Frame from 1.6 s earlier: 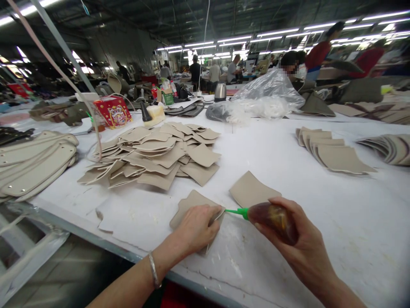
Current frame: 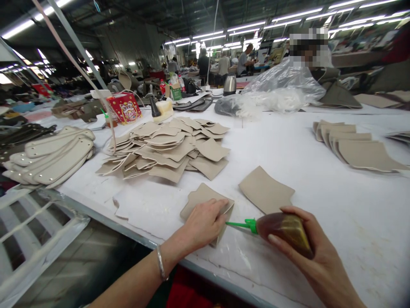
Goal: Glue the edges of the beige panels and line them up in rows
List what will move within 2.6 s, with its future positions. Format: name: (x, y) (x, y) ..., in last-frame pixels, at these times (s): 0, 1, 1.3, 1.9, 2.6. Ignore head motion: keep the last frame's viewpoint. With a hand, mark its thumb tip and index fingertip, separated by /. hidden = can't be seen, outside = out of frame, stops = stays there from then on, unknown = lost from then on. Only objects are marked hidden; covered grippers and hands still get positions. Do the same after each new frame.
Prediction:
glue bottle with green nozzle: (283, 233) (285, 220) (285, 224) (288, 228) (283, 242)
right hand: (270, 235)/(278, 215) (276, 223)/(285, 205) (275, 225)/(285, 208) (279, 224)/(293, 209) (273, 234)/(281, 218)

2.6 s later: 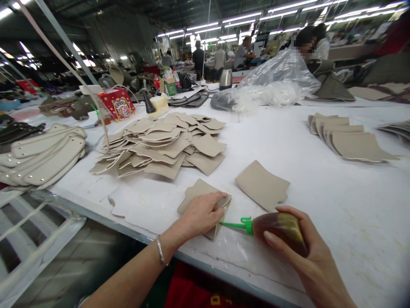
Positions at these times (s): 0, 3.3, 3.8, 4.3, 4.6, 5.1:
glue bottle with green nozzle: (279, 232) hidden hidden hidden (341, 215) (349, 221)
beige panel: (204, 206) (370, 153) stops
beige panel: (262, 186) (262, 186) (253, 202) (229, 202) (224, 199) (221, 196)
left hand: (219, 208)/(229, 197) outside/(409, 178) (256, 223)/(270, 210) (229, 221)/(239, 216) (236, 223)/(238, 212) (234, 206)/(239, 203)

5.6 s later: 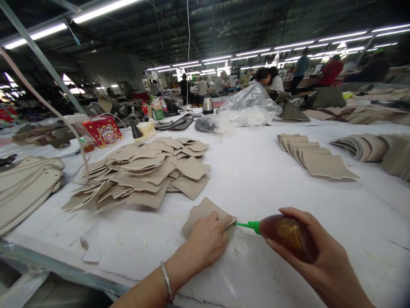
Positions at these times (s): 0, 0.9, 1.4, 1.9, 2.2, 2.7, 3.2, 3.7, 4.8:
glue bottle with green nozzle: (287, 235) (284, 235) (282, 238) (280, 249) (281, 250) (279, 266) (289, 250) (285, 256) (289, 252)
right hand: (274, 234)/(280, 213) (272, 232)/(280, 213) (268, 242)/(276, 222) (268, 252)/(273, 229) (269, 253)/(275, 232) (272, 258)/(276, 235) (278, 255)/(283, 233) (279, 253)/(283, 232) (279, 247)/(287, 227)

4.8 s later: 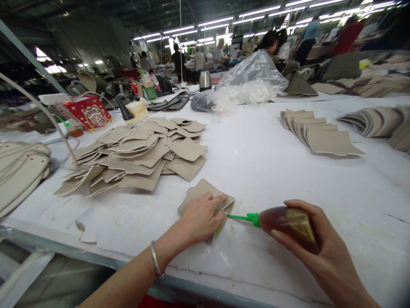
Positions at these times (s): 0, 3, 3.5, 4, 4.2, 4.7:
glue bottle with green nozzle: (287, 228) hidden hidden hidden (384, 229) (333, 225)
beige panel: (206, 207) (346, 156) stops
beige panel: (189, 149) (189, 149) (187, 148) (230, 212) (209, 215) (206, 207)

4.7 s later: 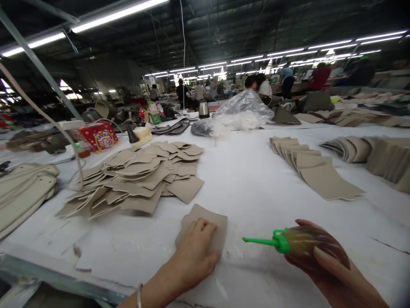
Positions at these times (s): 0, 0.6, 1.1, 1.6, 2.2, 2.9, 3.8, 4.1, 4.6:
glue bottle with green nozzle: (313, 248) (300, 245) (277, 239) (271, 241) (273, 237) (267, 255) (267, 267) (274, 258) (269, 268)
left hand: (217, 255)/(221, 233) (216, 248)/(219, 232) (212, 235)/(227, 226) (213, 237)/(223, 234) (216, 238)/(227, 232) (213, 237)/(227, 224) (216, 238)/(223, 227) (217, 238)/(223, 224) (218, 238)/(224, 223)
right hand: (309, 242)/(300, 222) (288, 247)/(296, 221) (266, 239)/(274, 217) (260, 239)/(269, 219) (261, 236)/(271, 220) (257, 249)/(265, 229) (257, 264)/(264, 242) (262, 260)/(270, 240) (264, 261)/(269, 240)

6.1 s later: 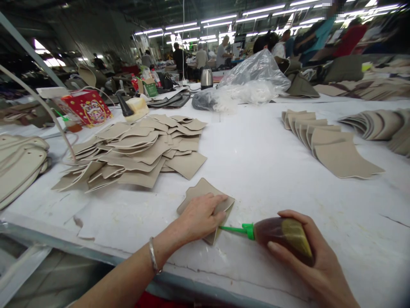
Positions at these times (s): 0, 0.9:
glue bottle with green nozzle: (282, 238) (291, 251)
right hand: (273, 232)/(281, 215) (284, 243)/(282, 225)

